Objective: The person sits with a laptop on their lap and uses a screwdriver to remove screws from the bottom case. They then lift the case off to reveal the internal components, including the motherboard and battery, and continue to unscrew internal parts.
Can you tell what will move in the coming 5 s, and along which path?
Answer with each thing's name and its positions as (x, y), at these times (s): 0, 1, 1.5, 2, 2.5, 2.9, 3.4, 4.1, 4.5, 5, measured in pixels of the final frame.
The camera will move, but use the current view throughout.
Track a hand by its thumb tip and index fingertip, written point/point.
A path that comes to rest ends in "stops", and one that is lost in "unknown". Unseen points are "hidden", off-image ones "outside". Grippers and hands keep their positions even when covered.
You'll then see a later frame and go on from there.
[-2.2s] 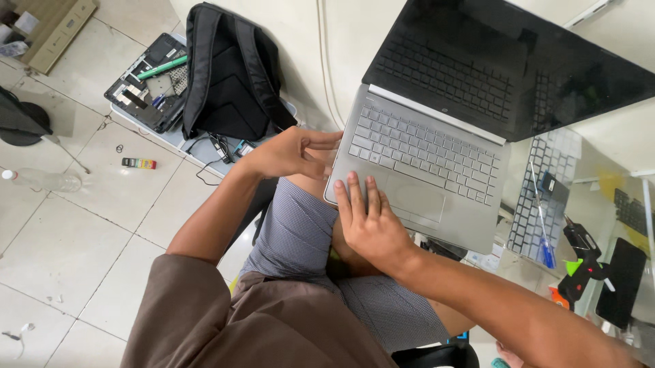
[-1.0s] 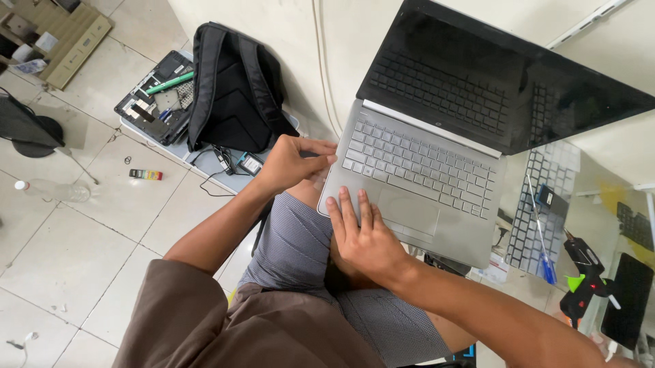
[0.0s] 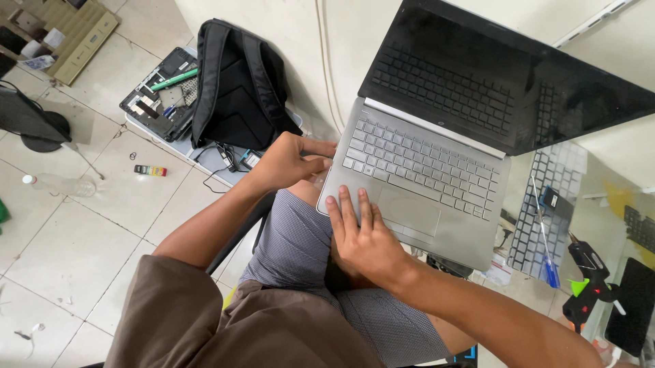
silver laptop: (430, 149) (431, 150) (432, 149) (433, 149) (439, 145) (444, 142) (437, 146) (435, 145) (506, 169) (602, 158)
left hand: (331, 162)/(340, 149) (341, 127)/(348, 121) (347, 103)/(354, 96) (355, 96)/(366, 93) (349, 116)/(356, 101) (343, 209)/(344, 168) (326, 213)/(320, 194) (326, 210)/(321, 195) (342, 226)/(344, 213) (407, 239)/(414, 217)
right hand: (347, 224)/(330, 198) (346, 221)/(330, 198) (349, 221)/(330, 197) (357, 218)/(343, 192) (357, 221)/(349, 193) (360, 221)/(350, 194) (350, 229)/(344, 204) (523, 239)/(516, 219) (618, 311)/(638, 270) outside

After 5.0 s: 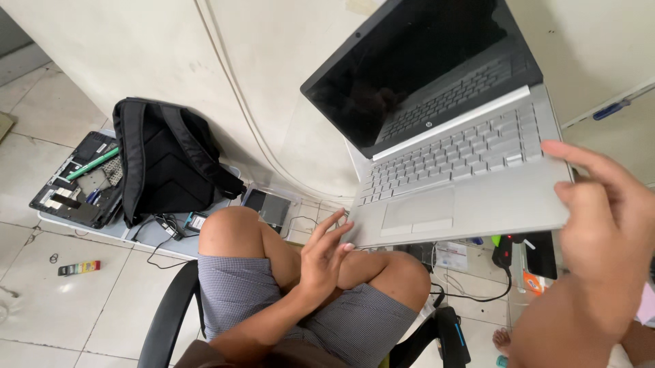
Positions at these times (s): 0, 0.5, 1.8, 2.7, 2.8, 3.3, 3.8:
silver laptop: (450, 138) (422, 123) (417, 110) (422, 115) (422, 115) (432, 106) (414, 105)
laptop bottom cover: hidden hidden hidden (493, 183) (492, 183) (473, 169) (489, 152)
left hand: (350, 242)/(350, 222) (370, 245)/(377, 216) (425, 231)/(474, 165) (435, 228)/(481, 188) (447, 225)/(483, 188) (456, 230)/(492, 177) (428, 220)/(482, 188)
right hand: (574, 193)/(548, 145) (538, 146)/(489, 124) (439, 219)/(498, 136) (467, 234)/(510, 151) (466, 230)/(510, 154) (438, 234)/(457, 167) (493, 56)/(478, 43)

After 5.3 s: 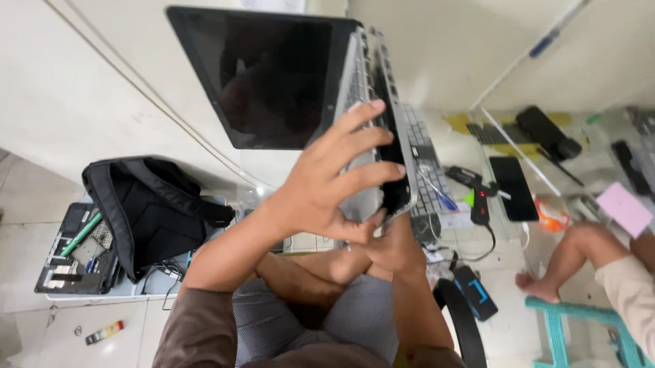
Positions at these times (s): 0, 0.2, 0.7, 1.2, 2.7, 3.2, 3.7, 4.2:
silver laptop: (343, 110) (337, 109) (334, 114) (332, 104) (339, 100) (337, 121) (349, 106) (316, 146)
laptop bottom cover: (394, 128) (415, 141) (409, 142) (424, 144) (407, 163) (386, 159) stops
left hand: (379, 207)/(397, 175) (376, 212)/(390, 173) (368, 198)/(379, 167) (357, 193)/(361, 163) (383, 215)/(398, 169) (152, 76)/(175, 54) (196, 97)/(229, 116) (224, 198)/(253, 207)
right hand: (346, 229)/(372, 182) (375, 214)/(385, 195) (377, 212)/(385, 245) (396, 206)/(396, 216) (436, 151)/(441, 148) (314, 234)/(341, 198) (385, 176)/(397, 154) (346, 77)/(340, 77)

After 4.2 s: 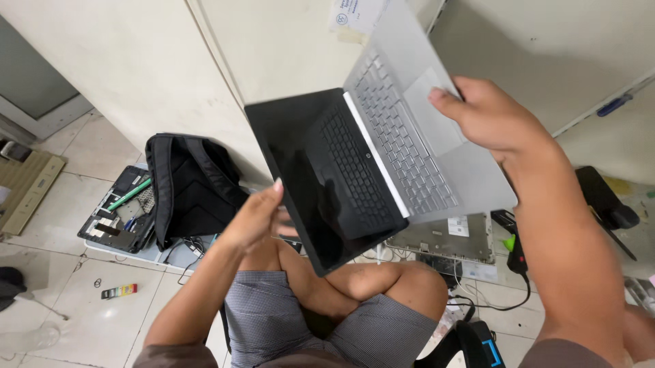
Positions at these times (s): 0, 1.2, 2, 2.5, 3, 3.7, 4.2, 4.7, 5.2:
silver laptop: (381, 153) (308, 175) (311, 187) (311, 180) (325, 181) (330, 180) stops
laptop bottom cover: (442, 233) (442, 233) (442, 233) (442, 233) (442, 233) (437, 185) (436, 186) (441, 169) (443, 165)
left hand: (283, 182)/(304, 197) (280, 218)/(306, 208) (303, 221)/(295, 218) (281, 187)/(282, 183) (302, 150)/(297, 153) (299, 151)/(285, 159) (319, 154)/(295, 149) (415, 237)/(420, 234) (412, 236)/(423, 236)
right hand: (432, 95)/(422, 96) (298, 210)/(289, 178) (346, 152)/(355, 141) (361, 155)/(370, 163) (370, 197)/(380, 195) (483, 226)/(495, 230) (502, 220)/(494, 222) (506, 209)/(503, 200) (452, 240)/(479, 227)

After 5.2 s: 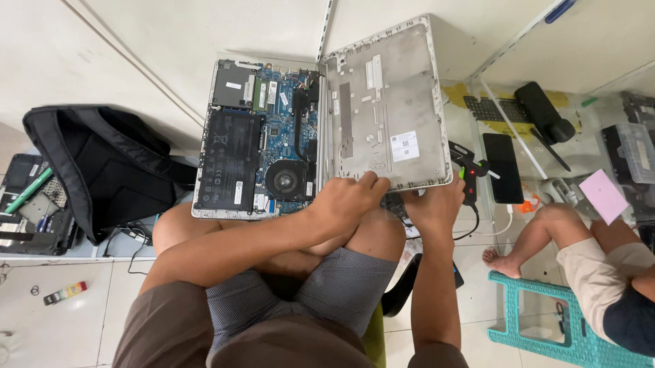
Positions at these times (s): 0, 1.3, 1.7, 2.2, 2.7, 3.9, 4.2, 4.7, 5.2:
laptop bottom cover: (384, 110) (347, 123) stops
blue-handled screwdriver: hidden (513, 189) (386, 164) (294, 180) (270, 182) (253, 185) (245, 191) (243, 195) (241, 196)
left hand: (362, 194)/(373, 192) (359, 217)/(357, 209) (228, 226)/(185, 182) (241, 221)/(193, 186) (240, 219)/(183, 183) (242, 217)/(195, 186) (244, 217)/(196, 187) (242, 217)/(196, 187) (239, 214)/(190, 186)
right hand: (405, 189)/(431, 170) (526, 205)/(531, 201) (408, 167)/(411, 154) (304, 177)/(308, 165) (274, 179)/(281, 172) (249, 197)/(252, 181) (235, 191)/(247, 186) (256, 194)/(275, 190) (283, 185)/(266, 207)

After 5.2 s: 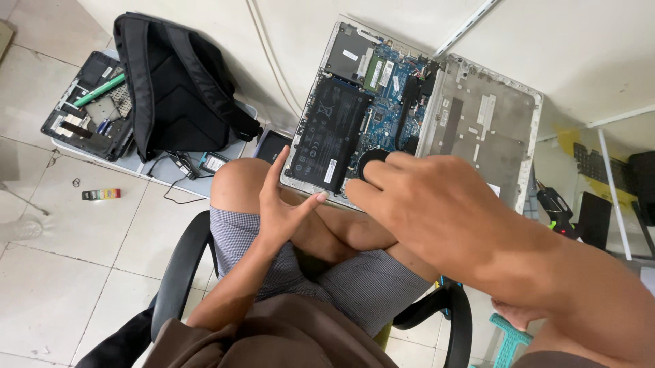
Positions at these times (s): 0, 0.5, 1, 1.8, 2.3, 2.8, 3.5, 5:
blue-handled screwdriver: (364, 188) (363, 189) (367, 172) (382, 174) (540, 188) (622, 255) (511, 183) (439, 44)
left hand: (323, 193)/(284, 148) (362, 196)/(356, 193) (359, 185)/(360, 185) (339, 196)/(335, 194) (369, 196)/(363, 189) (455, 165)/(447, 171) (319, 166)/(302, 110) (323, 162)/(306, 113)
right hand: (406, 189)/(385, 207) (362, 202)/(358, 172) (367, 203)/(369, 150) (409, 170)/(392, 159) (586, 212)/(618, 198) outside (555, 196)/(562, 184) (462, 26)/(471, 3)

